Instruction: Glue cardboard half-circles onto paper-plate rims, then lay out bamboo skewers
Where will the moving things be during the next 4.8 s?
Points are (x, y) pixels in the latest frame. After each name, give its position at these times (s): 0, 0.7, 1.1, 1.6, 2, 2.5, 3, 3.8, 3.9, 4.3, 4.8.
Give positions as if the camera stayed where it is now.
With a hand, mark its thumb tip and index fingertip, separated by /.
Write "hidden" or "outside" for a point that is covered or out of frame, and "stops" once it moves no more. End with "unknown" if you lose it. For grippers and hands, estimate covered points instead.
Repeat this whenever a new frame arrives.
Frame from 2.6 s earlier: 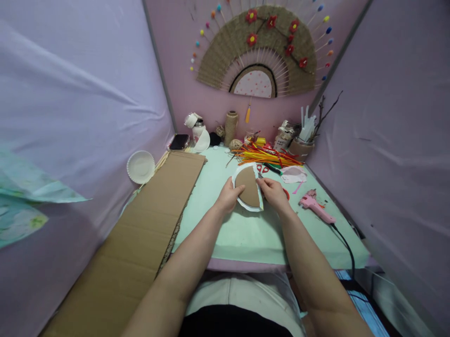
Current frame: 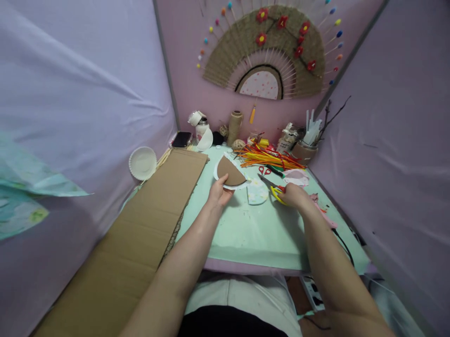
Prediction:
white-edged cardboard half-circle: (230, 172) (229, 170) (231, 170) (232, 170) (233, 170) (234, 170) (235, 170) (234, 171) (237, 172) (260, 201) (259, 196)
large red-and-yellow-handled scissors: (274, 189) (275, 222) (271, 221) (271, 221) (272, 221) (273, 223) (273, 226) (282, 240) (283, 237) (313, 213) (330, 211)
left hand: (228, 174)/(227, 168) (228, 172)/(227, 166) (230, 173)/(230, 165) (231, 173)/(230, 165) (231, 173)/(231, 165) (233, 173)/(232, 165) (233, 173)/(232, 165) (233, 173)/(232, 166) (235, 174)/(235, 167) (255, 198)/(256, 190) (248, 188)/(253, 188)
right hand: (280, 195)/(283, 197) (276, 219)/(267, 230) (271, 218)/(262, 229) (272, 218)/(263, 229) (272, 218)/(264, 230) (272, 221)/(268, 235) (271, 224)/(265, 238) (280, 238)/(277, 255) (283, 237)/(280, 253) (308, 218)/(299, 216) (306, 216)/(311, 209)

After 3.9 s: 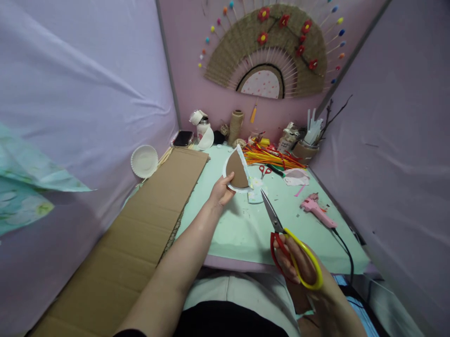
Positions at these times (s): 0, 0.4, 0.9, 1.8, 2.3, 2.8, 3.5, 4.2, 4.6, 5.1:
white-edged cardboard half-circle: (237, 170) (259, 199) (259, 194) (227, 169) (230, 170) (232, 171) stops
large red-and-yellow-handled scissors: (282, 235) (312, 211) (329, 210) (259, 239) (255, 239) (257, 239) (259, 239) (261, 240) stops
left hand: (235, 172)/(235, 166) (255, 196)/(255, 189) (248, 186)/(253, 187) (225, 171)/(230, 166) (227, 168)/(233, 168) stops
right hand: (281, 235)/(278, 250) (307, 216)/(298, 215) (305, 214)/(310, 207) (255, 245)/(252, 249) (250, 240)/(247, 249) (252, 239)/(249, 247) (254, 239)/(253, 250) (256, 238)/(257, 251) (254, 240)/(257, 253) (257, 243)/(260, 256)

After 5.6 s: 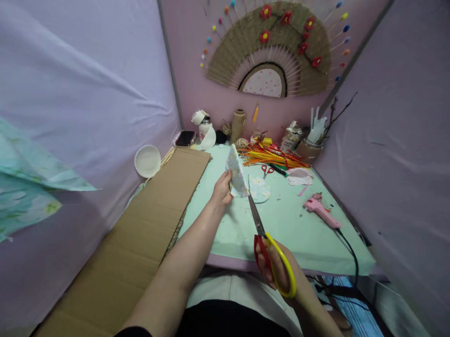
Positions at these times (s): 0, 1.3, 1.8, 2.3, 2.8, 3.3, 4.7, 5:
white-edged cardboard half-circle: (236, 172) (236, 173) (233, 170) (237, 172) (239, 164) (242, 175) (252, 178) (253, 178)
large red-and-yellow-handled scissors: (264, 240) (266, 241) (277, 182) (276, 168) (263, 171) (286, 174) (303, 202) (304, 202)
left hand: (232, 169)/(236, 169) (232, 168)/(235, 169) (232, 174)/(235, 168) (234, 176)/(234, 170) (235, 179)/(239, 167) (243, 174)/(239, 169) (248, 176)/(246, 170) (249, 176)/(247, 171)
right hand: (265, 241)/(259, 252) (266, 241)/(261, 255) (275, 189)/(279, 191) (274, 175)/(281, 173) (255, 175)/(266, 174) (277, 179)/(287, 177) (300, 210)/(307, 200) (300, 211)/(306, 202)

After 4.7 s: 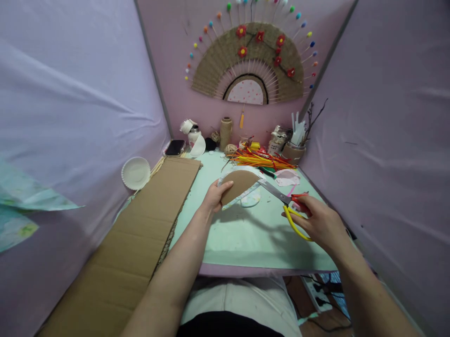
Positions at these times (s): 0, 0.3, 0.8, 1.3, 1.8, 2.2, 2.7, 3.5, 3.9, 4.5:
white-edged cardboard half-circle: (240, 183) (240, 184) (241, 184) (225, 177) (229, 181) (232, 183) (236, 188) (237, 190) (234, 184) (235, 178)
large red-and-yellow-handled scissors: (288, 203) (289, 203) (289, 205) (290, 206) (278, 208) (281, 212) (279, 215) (278, 217) (293, 201) (268, 182)
left hand: (235, 182)/(234, 176) (235, 182)/(234, 177) (235, 183)/(234, 178) (224, 179)/(223, 175) (228, 181)/(226, 174) (231, 182)/(229, 177) (236, 187)/(235, 181) (237, 189)/(237, 184) (233, 185)/(230, 179) (234, 183)/(230, 174)
right hand: (285, 211)/(292, 201) (286, 212)/(292, 203) (287, 212)/(294, 208) (282, 213)/(293, 209) (274, 217)/(283, 205) (281, 220)/(287, 208) (282, 220)/(285, 212) (282, 221)/(287, 216) (283, 206)/(293, 204) (270, 188)/(273, 185)

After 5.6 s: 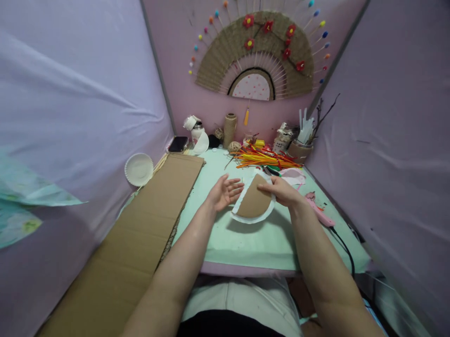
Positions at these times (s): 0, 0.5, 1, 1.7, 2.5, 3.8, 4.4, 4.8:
white-edged cardboard half-circle: (255, 200) (256, 210) (254, 215) (250, 216) (246, 201) stops
pink hot glue gun: (317, 212) (317, 212) (317, 212) (317, 212) (317, 212) (276, 192) (271, 191) (270, 191)
left hand: (231, 174)/(239, 181) (252, 197)/(250, 191) (257, 203)/(254, 198) (251, 202)/(249, 198) (248, 190)/(244, 190) (247, 188)/(244, 186) stops
right hand: (258, 187)/(255, 184) (257, 180)/(252, 187) (251, 188)/(256, 194) (248, 189)/(259, 195) (274, 183)/(273, 185) (273, 199)/(267, 206) (265, 199)/(265, 210) (265, 199)/(266, 211)

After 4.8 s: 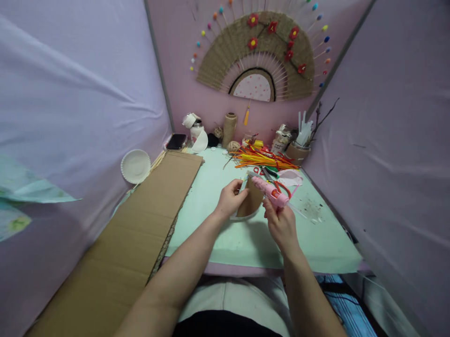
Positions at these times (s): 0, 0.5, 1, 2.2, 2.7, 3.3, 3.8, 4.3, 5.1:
white-edged cardboard half-circle: (248, 198) (248, 199) (249, 199) (248, 197) (248, 197) (247, 195) (246, 189) (252, 197) (260, 216)
pink hot glue gun: (271, 191) (271, 191) (272, 191) (276, 193) (277, 193) (279, 195) (289, 199) (314, 208) (318, 210)
left hand: (249, 190)/(247, 187) (249, 190)/(248, 187) (250, 189)/(248, 187) (248, 189)/(245, 187) (248, 187)/(245, 186) (246, 186)/(244, 185) (243, 182)/(240, 180) (251, 188)/(248, 185) (265, 207)/(259, 204)
right hand: (265, 199)/(265, 211) (266, 200)/(266, 212) (268, 200)/(268, 214) (274, 201)/(271, 213) (275, 202)/(273, 215) (276, 203)/(275, 219) (286, 204)/(288, 216) (308, 206)/(317, 207) (264, 190)/(268, 195)

